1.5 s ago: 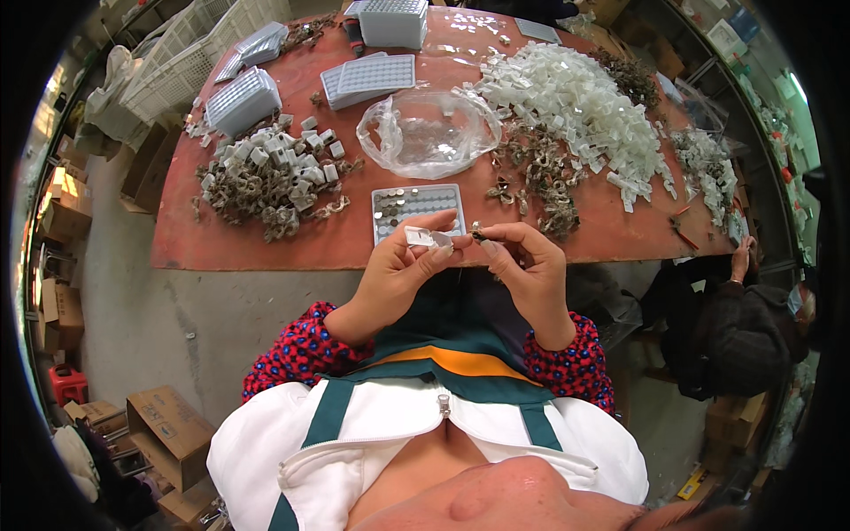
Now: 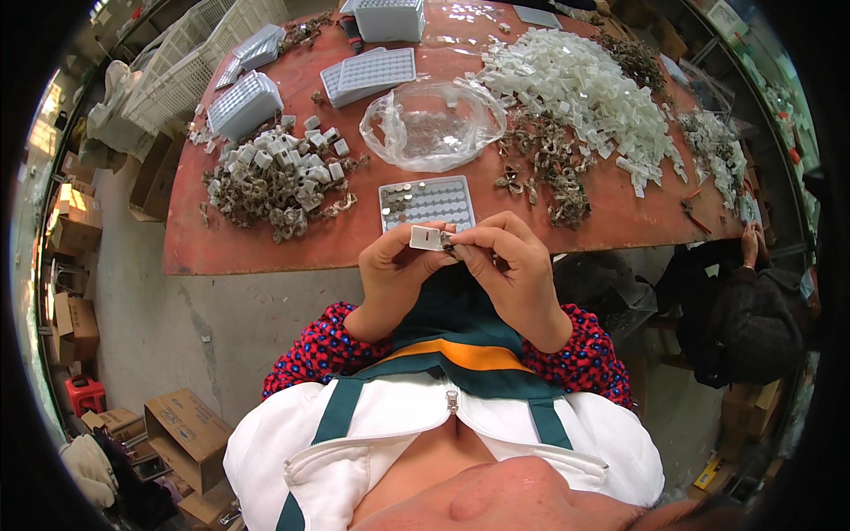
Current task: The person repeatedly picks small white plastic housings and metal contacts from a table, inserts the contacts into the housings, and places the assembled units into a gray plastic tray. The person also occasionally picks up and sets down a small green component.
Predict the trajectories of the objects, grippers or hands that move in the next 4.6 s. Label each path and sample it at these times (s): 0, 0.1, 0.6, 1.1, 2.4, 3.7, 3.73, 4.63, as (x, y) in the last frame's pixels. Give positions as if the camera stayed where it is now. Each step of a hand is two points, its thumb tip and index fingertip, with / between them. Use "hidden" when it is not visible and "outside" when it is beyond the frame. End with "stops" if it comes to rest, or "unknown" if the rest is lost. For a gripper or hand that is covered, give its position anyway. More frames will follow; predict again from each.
small white hinged plastic housing: (428, 239) (431, 236) (422, 231) (425, 227) (427, 224) (383, 217) (384, 216) (405, 221)
coiled wire light string with metal contacts: (450, 247) (452, 248) (446, 242) (448, 245) (449, 245) (391, 281) (391, 281) (399, 283)
left hand: (445, 256)/(440, 225) (445, 258)/(440, 227) (438, 246)/(438, 222) (434, 239)/(436, 221) (436, 240)/(436, 221) (374, 227)/(388, 218) (375, 227)/(389, 218) (400, 244)/(400, 223)
right hand: (464, 251)/(461, 238) (465, 252)/(459, 237) (462, 254)/(454, 235) (459, 258)/(461, 246) (460, 252)/(463, 244) (430, 193)/(427, 186) (431, 192)/(428, 186) (417, 241)/(414, 229)

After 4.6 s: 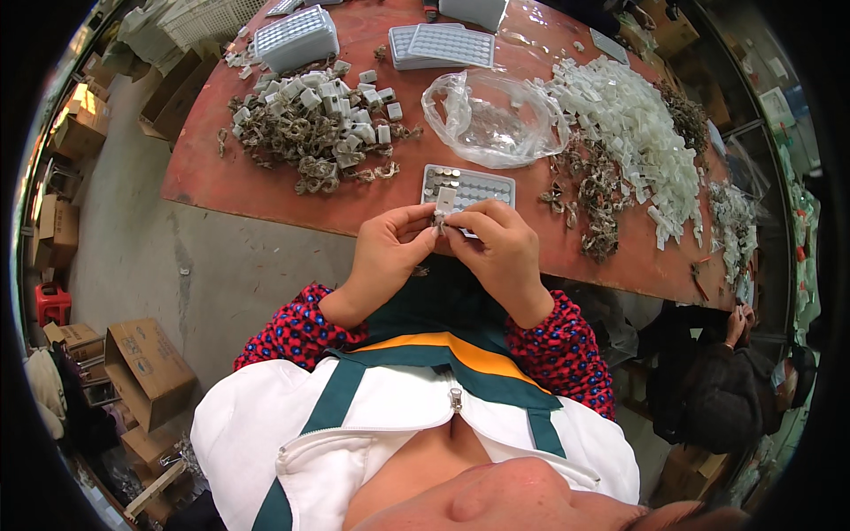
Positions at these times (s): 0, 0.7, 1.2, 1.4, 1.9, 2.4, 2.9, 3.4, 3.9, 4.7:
small white hinged plastic housing: (444, 207) (424, 205) (430, 208) (420, 206) (442, 212) (459, 211) (465, 215) (471, 225) (472, 243) (453, 228)
coiled wire light string with metal contacts: (421, 269) (402, 264) (407, 270) (396, 268) (412, 270) (428, 273) (427, 272) (447, 277) (453, 280) (439, 277)
left hand: (434, 230)/(437, 207) (416, 223)/(419, 204) (421, 229)/(424, 206) (414, 224)/(417, 207) (430, 234)/(433, 212) (448, 233)/(450, 209) (449, 234)/(453, 216) (469, 240)/(477, 211) (466, 252)/(470, 225) (439, 226)/(454, 206)
right hand: (454, 232)/(455, 219) (450, 207)/(450, 195) (439, 234)/(439, 223) (445, 210)/(445, 199) (456, 230)/(457, 219) (470, 234)/(475, 226) (476, 218)/(478, 207) (486, 235)/(487, 222) (479, 260)/(480, 246) (481, 137)/(485, 128)

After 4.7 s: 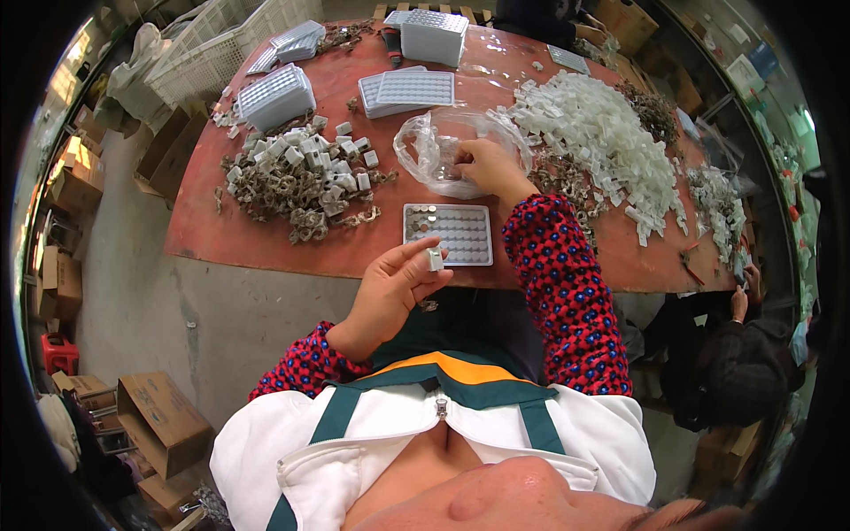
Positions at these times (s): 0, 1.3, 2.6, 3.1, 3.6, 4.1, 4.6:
small white hinged plastic housing: (434, 259) (463, 269) (464, 277) hidden hidden hidden hidden
coiled wire light string with metal contacts: (428, 305) (446, 310) (448, 311) hidden hidden hidden hidden
small white hinged plastic housing: hidden hidden hidden hidden (531, 230) (472, 281) (456, 258)
left hand: (421, 259)/(433, 239) (446, 264)/(465, 247) (451, 269)/(462, 253) (273, 129)/(262, 107) (472, 253)/(489, 257) (471, 281)/(486, 284) (473, 260)/(482, 251)
right hand: (455, 171)/(458, 161) (482, 267)/(487, 255) (493, 271)/(495, 258) (608, 169)/(612, 175) (550, 225)/(544, 213) (516, 188)/(533, 190) (512, 258)/(501, 247)

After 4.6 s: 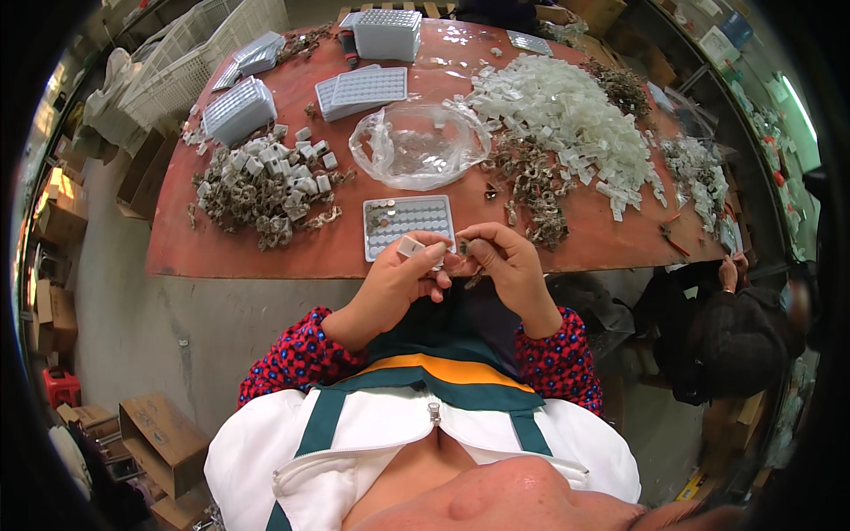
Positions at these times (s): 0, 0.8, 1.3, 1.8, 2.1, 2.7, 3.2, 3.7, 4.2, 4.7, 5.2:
small white hinged plastic housing: (417, 250) (408, 267) (407, 263) (406, 264) (411, 272) (402, 258) (404, 259) (405, 261) (405, 267) stops
coiled wire light string with metal contacts: (473, 265) (454, 263) (467, 273) (430, 276) (435, 283) (418, 272) (441, 310) (435, 298) (429, 287) (424, 308) (426, 305)
left hand: (433, 250)/(444, 241) (443, 267)/(450, 261) (433, 272)/(437, 251) (431, 287)/(432, 244) (433, 295)/(433, 256) (425, 283)/(424, 254) (412, 272)/(415, 248) (415, 278)/(416, 251) stops
right hand: (473, 244)/(461, 234) (464, 271)/(460, 253) (464, 268)/(464, 257) (438, 280)/(436, 271) (439, 286)/(433, 275) (435, 291)/(426, 270) (435, 286)/(433, 278) (436, 283)/(437, 278) (436, 282)/(437, 275) (433, 289)/(434, 281) (432, 290)/(432, 283)

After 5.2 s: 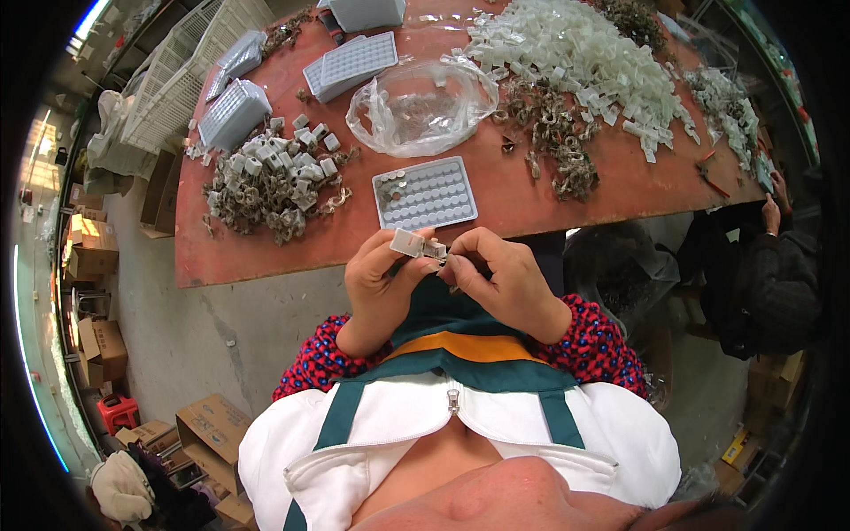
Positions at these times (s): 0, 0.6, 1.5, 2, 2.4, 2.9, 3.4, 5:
small white hinged plastic housing: (417, 246) (373, 226) (398, 219) (401, 217) (395, 221) (404, 218) (407, 219) (411, 231)
coiled wire light string with metal contacts: (449, 280) (401, 276) (405, 272) (407, 267) (403, 273) (411, 270) (411, 270) (416, 266)
left hand: (431, 258)/(425, 227) (367, 234)/(380, 220) (394, 242)/(396, 221) (397, 241)/(396, 217) (391, 242)/(392, 222) (399, 242)/(399, 219) (400, 238)/(403, 219) (402, 238)/(404, 212)
right hand: (453, 263)/(453, 255) (406, 190)/(406, 181) (412, 217)/(409, 208) (417, 232)/(410, 220) (411, 215)/(409, 208) (415, 234)/(411, 223) (417, 235)/(410, 216) (413, 111)/(414, 102)

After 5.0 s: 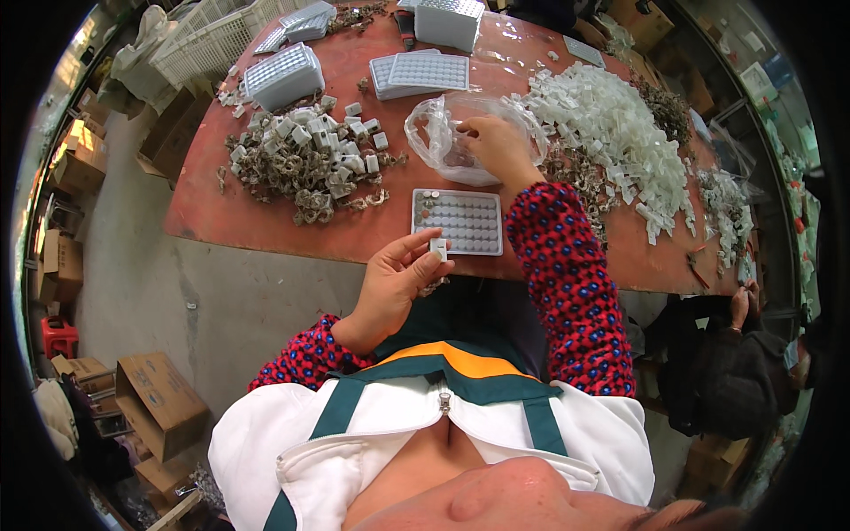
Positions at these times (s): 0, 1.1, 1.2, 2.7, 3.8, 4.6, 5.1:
small white hinged plastic housing: (438, 250) (433, 243) (433, 242) (449, 265) (498, 251) hidden hidden
coiled wire light string with metal contacts: (434, 284) (433, 283) (433, 283) (443, 304) hidden hidden hidden
small white hinged plastic housing: hidden hidden hidden hidden hidden (448, 250) (440, 266)
coiled wire light string with metal contacts: hidden hidden hidden hidden hidden (544, 233) (483, 254)
left hand: (430, 255)/(435, 230) (413, 233)/(436, 227) (413, 232)/(436, 226) (438, 260)/(452, 245) (490, 253)/(499, 243) (469, 258)/(476, 245) (479, 264)/(482, 249)
right hand: (461, 138)/(464, 130) (477, 132)/(475, 131) (478, 130)/(477, 130) (465, 275)/(462, 260) (509, 258)/(511, 239) (556, 221)/(547, 216) (507, 282)/(506, 273)

